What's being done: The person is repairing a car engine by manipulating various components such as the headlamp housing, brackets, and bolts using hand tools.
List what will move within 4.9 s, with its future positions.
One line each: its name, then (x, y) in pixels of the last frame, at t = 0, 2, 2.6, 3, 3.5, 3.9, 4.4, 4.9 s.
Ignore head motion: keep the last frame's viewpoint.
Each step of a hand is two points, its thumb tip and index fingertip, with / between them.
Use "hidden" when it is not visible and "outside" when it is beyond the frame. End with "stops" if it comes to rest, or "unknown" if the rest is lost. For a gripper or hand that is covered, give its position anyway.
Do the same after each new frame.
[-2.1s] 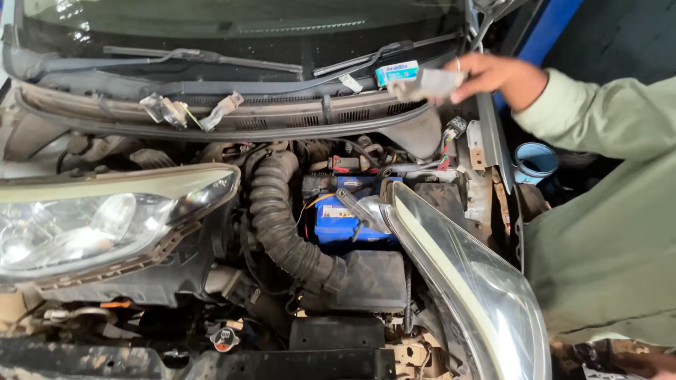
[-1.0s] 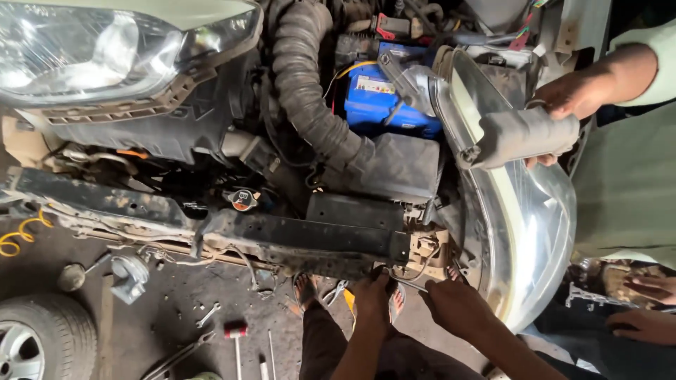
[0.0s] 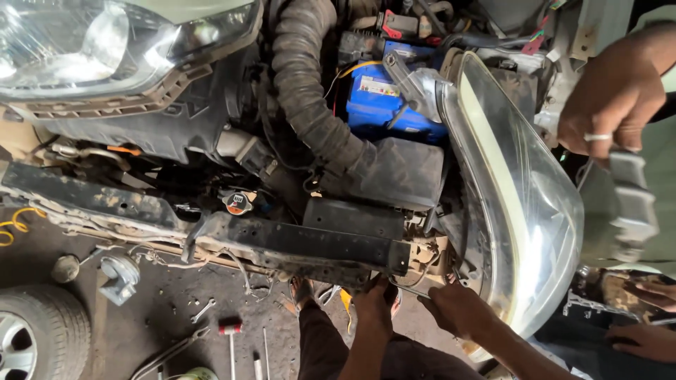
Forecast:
silver ring wrench: (412, 291) hidden (293, 269) (307, 258) (302, 260) (306, 255) (310, 257) (279, 294)
left hand: (384, 274)/(385, 270) (279, 235)/(281, 244) (328, 214)/(313, 231) (329, 213)/(314, 218) (328, 219)/(310, 223) (333, 213)/(324, 219) (344, 207)/(328, 220) (285, 230)/(292, 236)
right hand: (426, 303)/(440, 305) (457, 296)/(443, 284) (404, 234)/(406, 233) (408, 230)/(404, 236) (404, 226)/(392, 237) (411, 222)/(397, 228) (419, 218)/(405, 230) (434, 283)/(426, 280)

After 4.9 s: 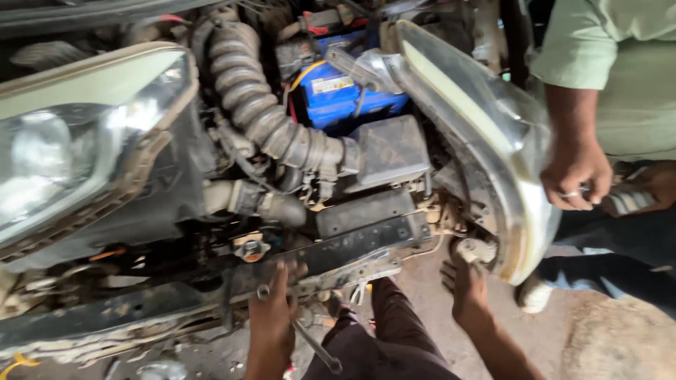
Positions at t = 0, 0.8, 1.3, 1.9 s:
silver ring wrench: (301, 330) (342, 342) (330, 313) (325, 305)
left hand: (281, 266)/(293, 268) (326, 297)/(325, 293) (335, 278)/(329, 276) (331, 275)/(330, 273)
right hand: (453, 254)/(445, 254) (355, 294)/(352, 289) (357, 278)/(356, 280) (355, 272)/(355, 273)

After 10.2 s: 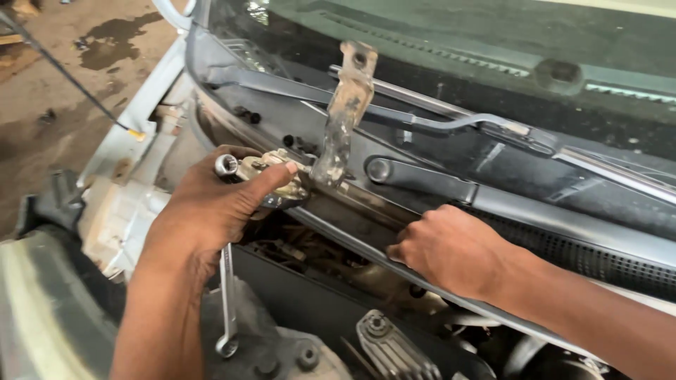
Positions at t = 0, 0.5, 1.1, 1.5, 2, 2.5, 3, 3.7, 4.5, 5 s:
silver ring wrench: (226, 259) (242, 296) (260, 340) (273, 256) (283, 187) (285, 185) (290, 181) (302, 164) outside hidden
metal hood latch with bracket: (301, 171) (340, 174) (401, 235) (429, 252) stops
handful of dark bolts: hidden hidden (469, 185) (441, 190) hidden hidden hidden (454, 164) outside hidden
left hand: (291, 169)/(272, 164) (323, 185)/(267, 147) (419, 257)/(351, 184) (370, 229)/(311, 193) (278, 201)/(272, 194) (278, 199)/(275, 194) (296, 204)/(280, 193) (296, 174)/(288, 169) outside unknown
right hand: (414, 262)/(409, 262) (440, 262)/(425, 239) (468, 134)/(429, 153) (417, 149)/(409, 167) (322, 160)/(323, 149) (313, 156)/(310, 147) (368, 127)/(358, 140) (448, 140)/(448, 136) unknown

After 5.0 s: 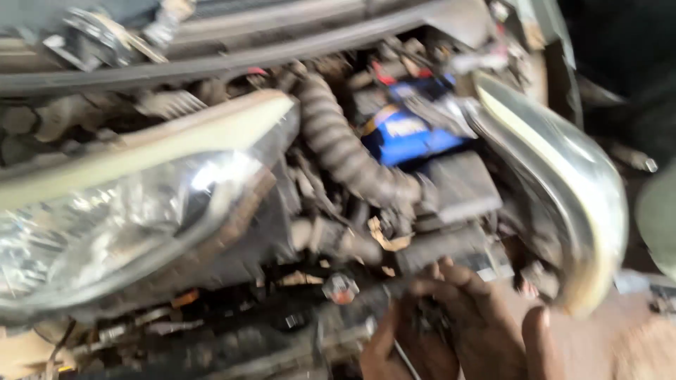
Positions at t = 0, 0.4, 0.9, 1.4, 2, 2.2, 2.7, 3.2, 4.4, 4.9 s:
silver ring wrench: (405, 359) outside outside outside outside outside outside outside (508, 340) (497, 347)
handful of dark bolts: (433, 315) outside outside hidden hidden hidden hidden hidden hidden hidden
left hand: (383, 296)/(422, 271) outside outside (496, 366)/(496, 367) (453, 379)/outside outside outside (461, 376)/(460, 379) (486, 293)/(489, 299) (482, 297)/(483, 304)
right hand: (542, 302)/(437, 271) outside outside (590, 347)/(583, 330) (571, 360)/(562, 344) outside/(535, 370) (523, 294)/(522, 283) (555, 313)/(542, 298) (512, 293)/(510, 288) (500, 287)/(512, 288)

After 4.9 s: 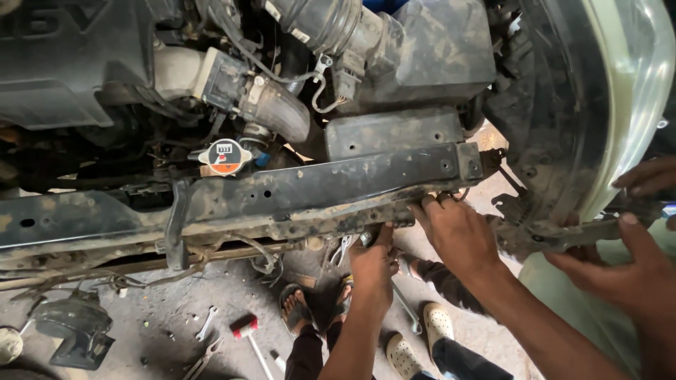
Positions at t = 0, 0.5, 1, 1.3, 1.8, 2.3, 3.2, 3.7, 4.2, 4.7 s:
silver ring wrench: (393, 287) (381, 284) (380, 286) (376, 281) (373, 287) (371, 284) (383, 331) (372, 300) (378, 288) (369, 295)
handful of dark bolts: hidden hidden hidden hidden hidden hidden (373, 285) (367, 264) (373, 262) (378, 260)
left hand: (390, 222)/(390, 232) (385, 225)/(383, 227) (385, 227)/(385, 223) (379, 224)/(379, 224) (379, 224)/(376, 225) (373, 227)/(374, 227) (361, 268)/(381, 254) (360, 249)/(369, 248) (373, 233)/(371, 241) (370, 242)/(370, 251)
right hand: (414, 210)/(431, 212) (427, 217)/(429, 211) (417, 208)/(436, 209) (426, 214)/(429, 205) (416, 211)/(439, 208) (415, 204)/(435, 210) (381, 285)/(381, 267) (381, 267)/(378, 248) (388, 255)/(385, 237) (403, 197)/(384, 229)

